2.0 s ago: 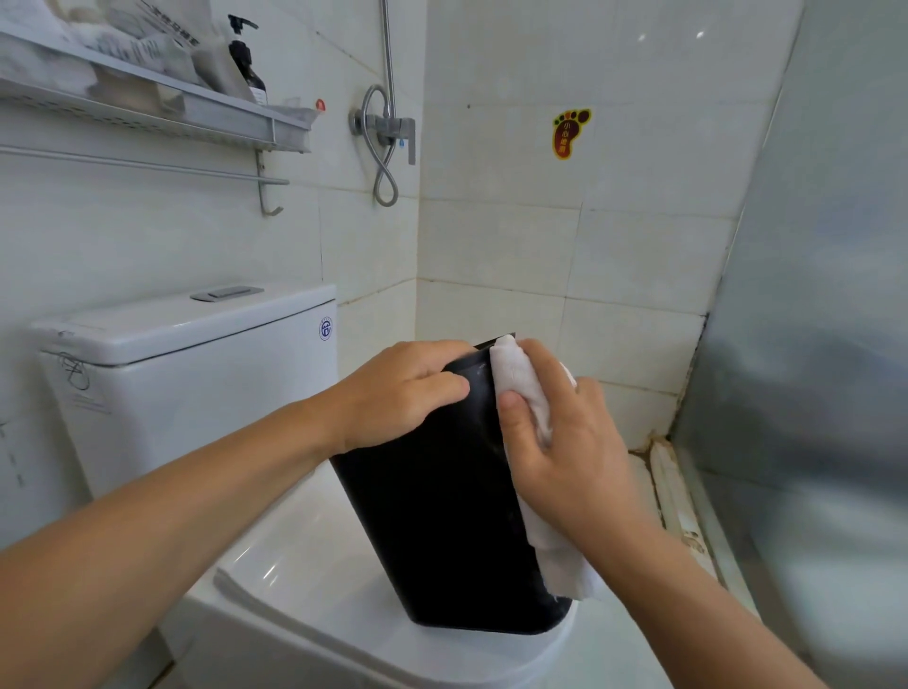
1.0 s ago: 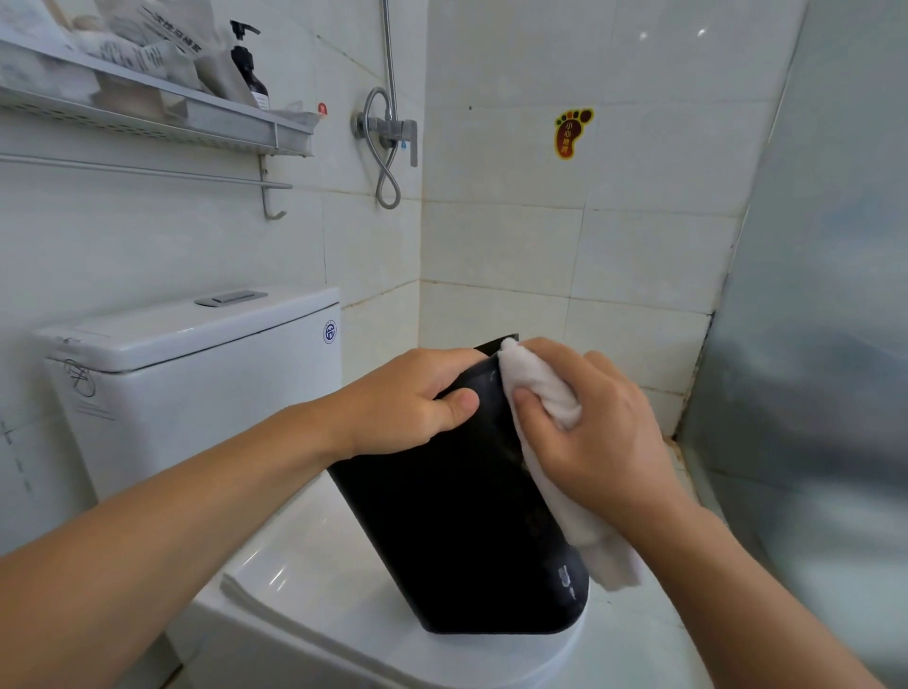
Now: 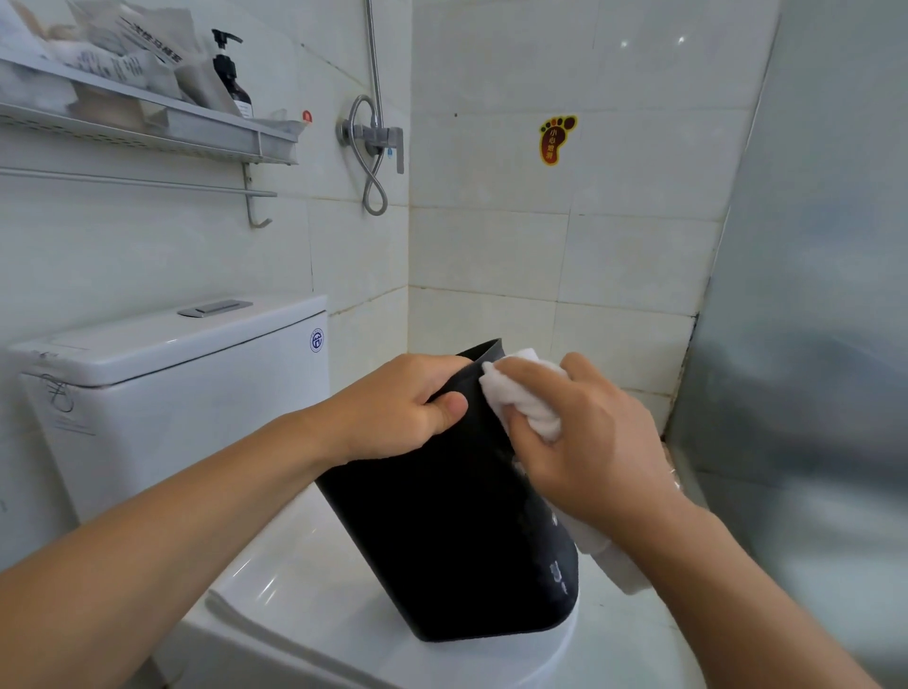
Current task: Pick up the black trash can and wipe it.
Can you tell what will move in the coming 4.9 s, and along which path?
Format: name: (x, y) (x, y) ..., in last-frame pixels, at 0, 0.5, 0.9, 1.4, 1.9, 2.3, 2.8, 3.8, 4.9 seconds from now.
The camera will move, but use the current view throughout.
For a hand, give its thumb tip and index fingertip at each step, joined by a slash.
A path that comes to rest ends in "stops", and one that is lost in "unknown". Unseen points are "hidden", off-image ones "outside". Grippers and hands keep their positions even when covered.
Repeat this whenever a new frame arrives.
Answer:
black trash can: (445, 511) (441, 513) (426, 514) (423, 518) (432, 505) (428, 506) (433, 509) (440, 510) (433, 508)
white cloth: (539, 426) (531, 445) (477, 460) (470, 454) (527, 461) (510, 474) (512, 451) (516, 420) (516, 445)
left hand: (460, 392)/(476, 395) (451, 388)/(462, 404) (444, 334)/(416, 375) (440, 324)/(453, 383) (449, 339)/(403, 415) (440, 382)/(457, 363) (432, 383)/(475, 355) (441, 388)/(501, 356) (430, 381)/(489, 351)
right hand: (514, 414)/(494, 372) (506, 422)/(488, 375) (446, 458)/(436, 404) (444, 460)/(434, 402) (505, 383)/(498, 362) (476, 433)/(455, 394) (480, 412)/(459, 365) (492, 416)/(476, 380) (491, 386)/(480, 351)

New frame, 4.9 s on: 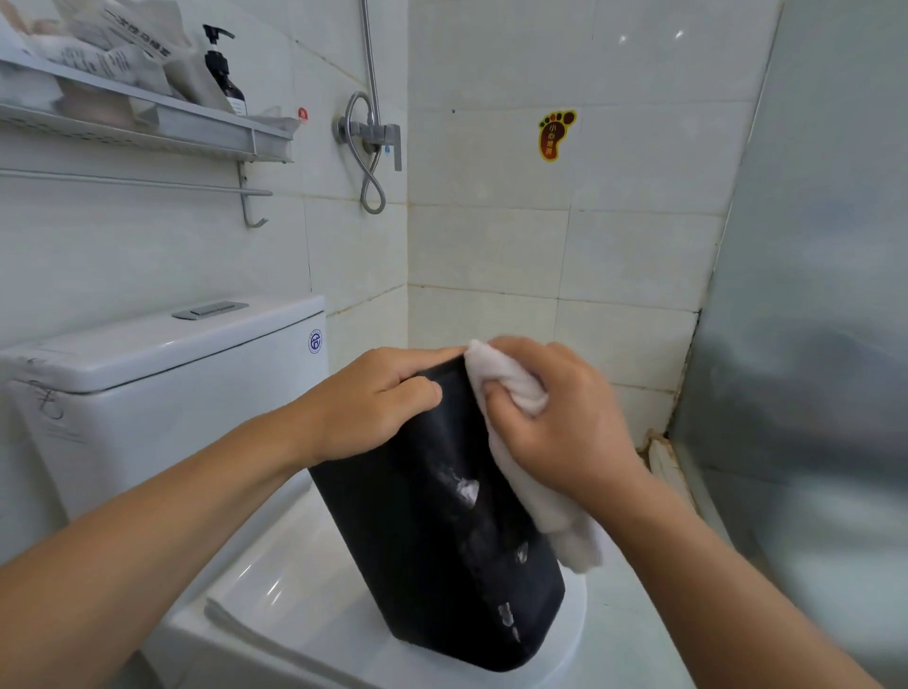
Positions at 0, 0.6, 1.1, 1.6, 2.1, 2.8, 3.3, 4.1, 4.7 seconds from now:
black trash can: (437, 514) (411, 499) stops
white cloth: (522, 448) (474, 438) (453, 437) (474, 431) (467, 432) (513, 467) (492, 442) (477, 430) (466, 417)
left hand: (432, 382)/(492, 351) (409, 364)/(450, 365) (409, 357)/(419, 370) (422, 364)/(426, 379) (405, 357)/(416, 374) (401, 355)/(432, 361) (410, 354)/(438, 359) (414, 349)/(420, 368) (408, 356)/(425, 363)
right hand: (495, 387)/(483, 351) (448, 432)/(427, 386) (436, 444)/(410, 404) (457, 430)/(434, 396) (449, 432)/(431, 402) (485, 431)/(491, 383) (465, 424)/(493, 362) (453, 411)/(448, 354) (441, 425)/(422, 386)

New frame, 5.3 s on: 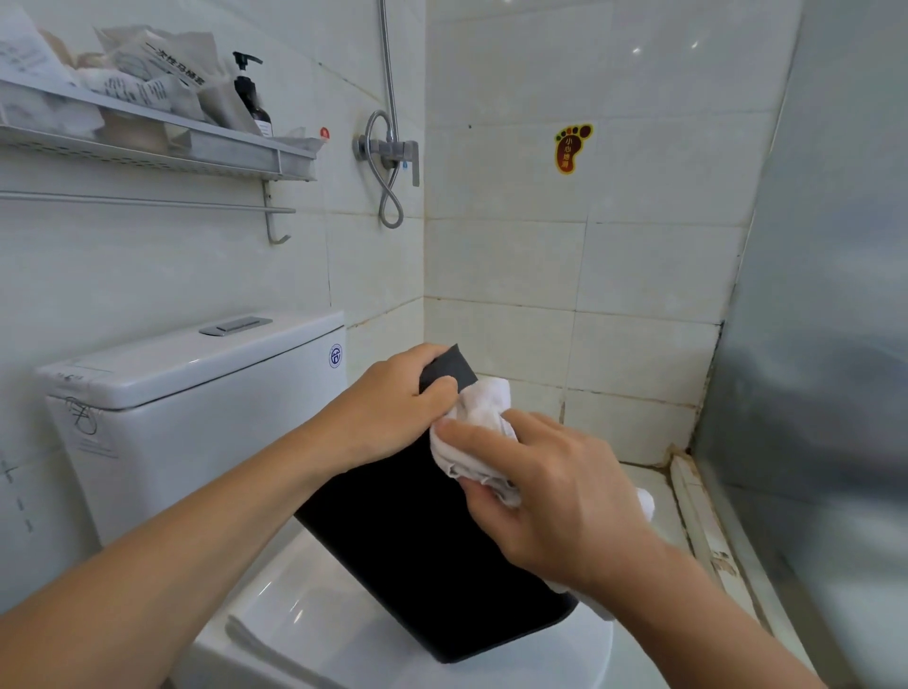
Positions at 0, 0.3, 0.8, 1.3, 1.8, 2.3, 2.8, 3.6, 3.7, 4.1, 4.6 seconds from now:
black trash can: (428, 516) (425, 513) (418, 510) (453, 534) (452, 523) (427, 509) (447, 523) (454, 527) (453, 521) (440, 499) (439, 510)
white cloth: (482, 455) (491, 464) (533, 496) (509, 445) (543, 467) (537, 511) (517, 454) (521, 457) (517, 460) (506, 457) (516, 457)
left hand: (450, 382)/(466, 366) (449, 362)/(459, 367) (468, 375)/(443, 367) (501, 514)/(496, 377) (493, 494)/(490, 359) (423, 440)/(438, 373) (454, 468)/(477, 366) (465, 462)/(491, 367) (461, 452)/(490, 369) (453, 439)/(478, 374) (452, 469)/(486, 364)
right hand: (468, 478)/(443, 434) (475, 487)/(450, 447) (512, 490)/(481, 442) (479, 434)/(450, 389) (519, 431)/(499, 388) (512, 501)/(485, 456) (500, 435)/(484, 385) (484, 420)/(515, 353) (482, 426)/(498, 370) (471, 454)/(503, 401) (493, 417)/(486, 374)

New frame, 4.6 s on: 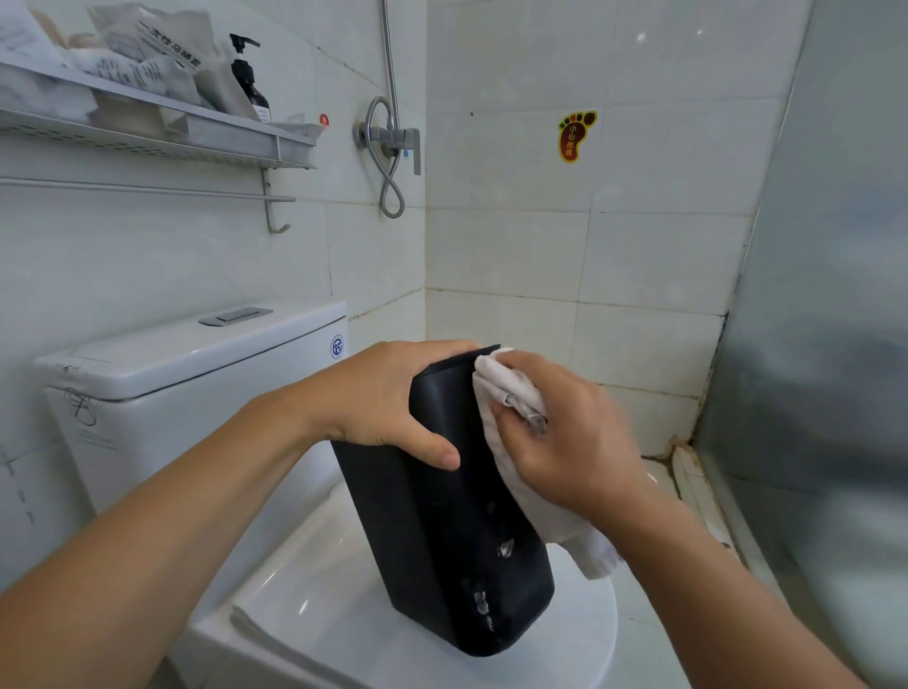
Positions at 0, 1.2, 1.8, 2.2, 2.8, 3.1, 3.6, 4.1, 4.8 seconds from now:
black trash can: (444, 501) (446, 499) (447, 501) (448, 500) (456, 509) (444, 493) (445, 503) (417, 492) (412, 485)
white cloth: (522, 448) (519, 460) (532, 446) (535, 447) (543, 438) (538, 465) (505, 418) (489, 472) (495, 477)
left hand: (457, 460)/(492, 354) (465, 449)/(496, 366) (457, 450)/(497, 363) (457, 453)/(496, 362) (475, 463)/(520, 385) (461, 449)/(496, 362) (453, 419)/(480, 347) (427, 416)/(447, 339) (432, 403)/(437, 338)
right hand: (499, 408)/(492, 364) (505, 451)/(485, 407) (517, 406)/(509, 372) (517, 402)/(508, 380) (532, 410)/(521, 370) (522, 453)/(519, 412) (483, 410)/(503, 349) (477, 476)/(486, 407) (474, 480)/(477, 419)

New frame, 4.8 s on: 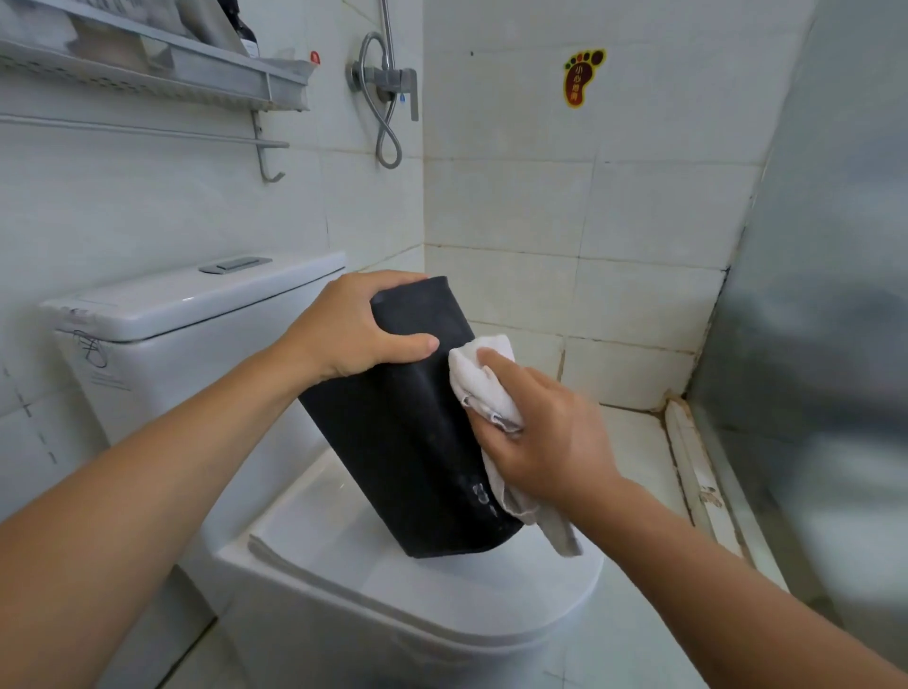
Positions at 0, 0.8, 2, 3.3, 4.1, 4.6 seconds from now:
black trash can: (414, 420) (413, 422) (419, 424) (400, 420) (395, 424) (392, 422)
white cloth: (494, 412) (524, 437) (508, 419) (454, 445) (451, 448) (492, 466)
left hand: (433, 344)/(437, 281) (424, 345)/(436, 286) (452, 358)/(457, 274) (447, 339)/(434, 277) (450, 325)/(416, 268) (432, 319)/(404, 272)
right hand: (473, 414)/(476, 358) (511, 416)/(511, 376) (489, 435)/(490, 371) (460, 478)/(438, 410) (459, 485)/(434, 423) (496, 495)/(470, 434)

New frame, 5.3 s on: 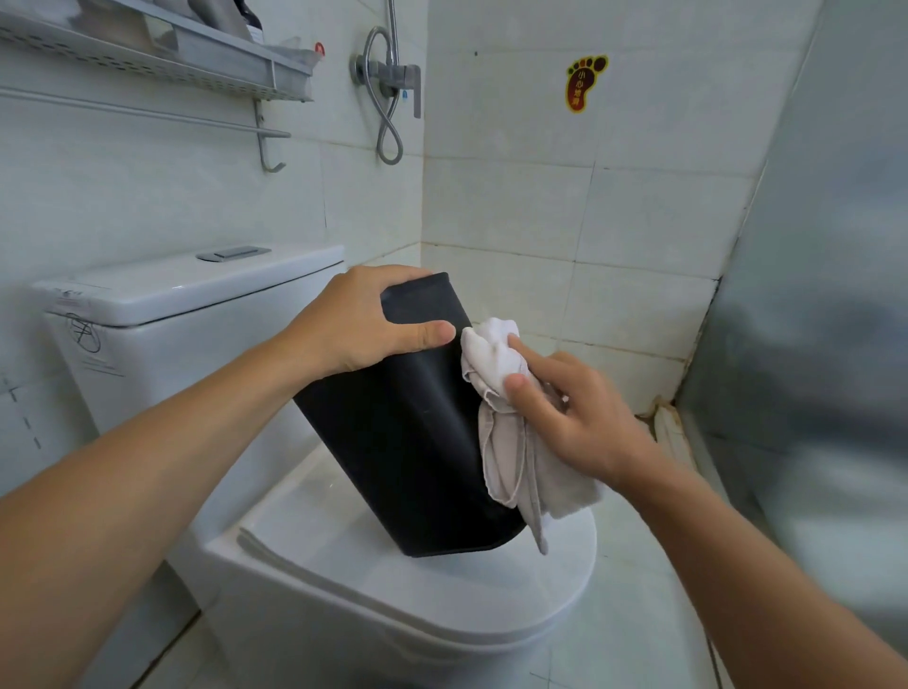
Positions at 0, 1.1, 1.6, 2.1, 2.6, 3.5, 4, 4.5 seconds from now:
black trash can: (411, 419) (406, 420) (403, 422) (407, 425) (394, 422) (427, 425) stops
white cloth: (511, 419) (477, 408) (451, 397) (450, 390) (501, 426) (461, 361) (476, 366) (474, 356)
left hand: (454, 330)/(438, 272) (457, 319)/(429, 265) (460, 312)/(429, 266) (461, 302)/(433, 291) (413, 228)/(392, 303) (432, 210)/(453, 327) (413, 212)/(504, 309) (441, 207)/(457, 322)
right hand: (516, 376)/(494, 356) (458, 416)/(490, 339) (422, 421)/(451, 347) (414, 403)/(453, 335) (470, 419)/(488, 369) (420, 365)/(440, 303) (444, 354)/(455, 299) (438, 344)/(467, 293)

